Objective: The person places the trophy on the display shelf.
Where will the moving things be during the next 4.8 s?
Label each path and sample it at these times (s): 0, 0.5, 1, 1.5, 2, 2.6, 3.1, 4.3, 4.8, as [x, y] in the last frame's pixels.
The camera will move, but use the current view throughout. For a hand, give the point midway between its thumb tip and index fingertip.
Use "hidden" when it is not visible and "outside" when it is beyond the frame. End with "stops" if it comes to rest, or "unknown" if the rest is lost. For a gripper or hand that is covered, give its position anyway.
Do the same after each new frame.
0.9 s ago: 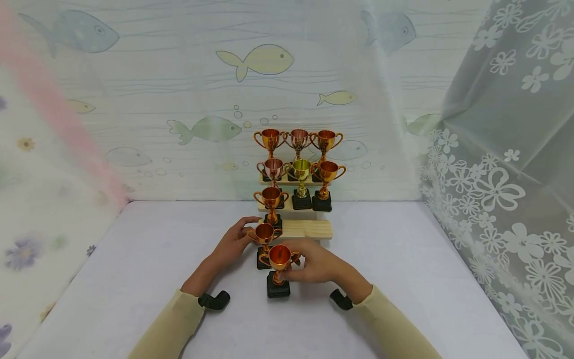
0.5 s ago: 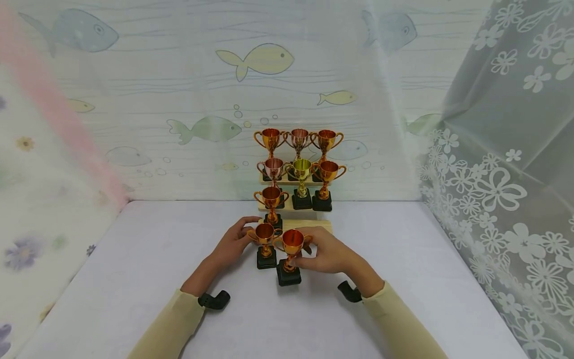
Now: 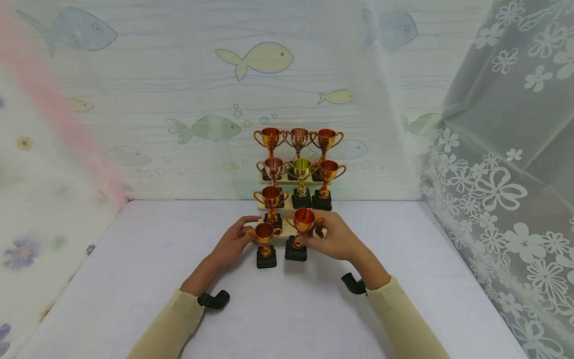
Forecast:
copper trophy with red interior and black base: [300, 233] [306, 216] [304, 213] [301, 210] stops
right hand: [294, 233] [304, 218] [301, 216] [298, 215] [298, 215] [303, 218] [291, 228] [265, 246] [263, 247]

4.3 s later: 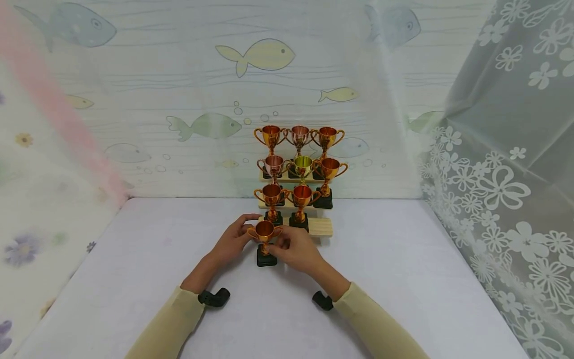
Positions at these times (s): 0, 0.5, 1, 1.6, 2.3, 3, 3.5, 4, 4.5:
copper-gold trophy with black base: [265, 243] [267, 244] [270, 244] [288, 243] [304, 232] [323, 219] [328, 213] stops
right hand: [265, 244] [263, 245] [267, 245] [282, 243] [301, 233] [319, 222] [325, 217] stops

